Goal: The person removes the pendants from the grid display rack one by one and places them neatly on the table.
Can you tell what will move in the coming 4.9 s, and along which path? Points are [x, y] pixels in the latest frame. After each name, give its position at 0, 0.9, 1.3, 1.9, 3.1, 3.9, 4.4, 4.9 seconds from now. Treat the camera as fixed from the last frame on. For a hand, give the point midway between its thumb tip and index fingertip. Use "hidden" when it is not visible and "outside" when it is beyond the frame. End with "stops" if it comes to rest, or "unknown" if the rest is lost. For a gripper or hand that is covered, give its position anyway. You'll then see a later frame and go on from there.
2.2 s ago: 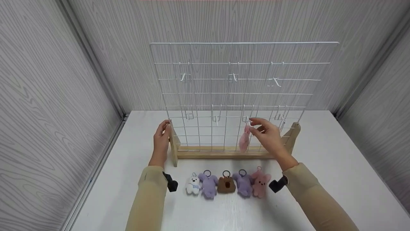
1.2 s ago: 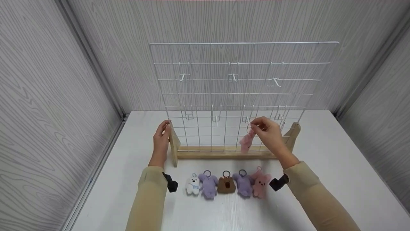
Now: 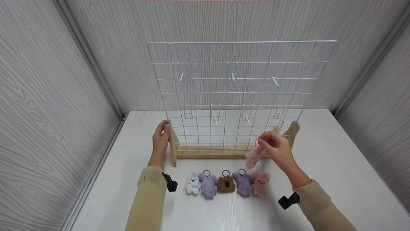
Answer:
pink plush bunny keychain: [254, 157] [264, 176] [272, 180] [281, 187] [280, 189] [276, 187] stops
right hand: [256, 137] [270, 157] [277, 162] [286, 170] [284, 168] [277, 164] [275, 161] [274, 159]

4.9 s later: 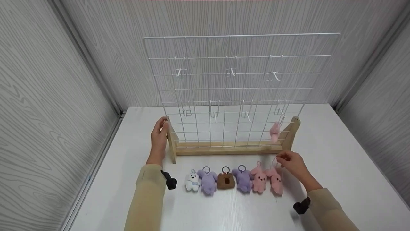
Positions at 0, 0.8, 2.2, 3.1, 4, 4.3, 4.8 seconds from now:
pink plush bunny keychain: [275, 132] [275, 132] [275, 132] [276, 132] [283, 146] [286, 155] [295, 166]
right hand: [274, 155] [280, 144] [282, 119] [280, 115] [288, 124] [291, 133] [299, 145]

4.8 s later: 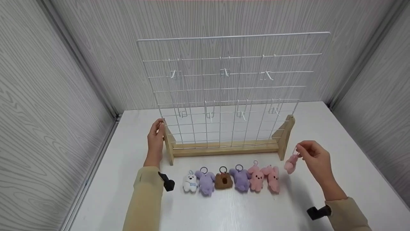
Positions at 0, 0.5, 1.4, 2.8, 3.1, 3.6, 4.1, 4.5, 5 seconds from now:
pink plush bunny keychain: [291, 164] [297, 174] [298, 194] [292, 183] stops
right hand: [294, 143] [301, 155] [304, 171] [296, 161] [294, 161] [291, 158] stops

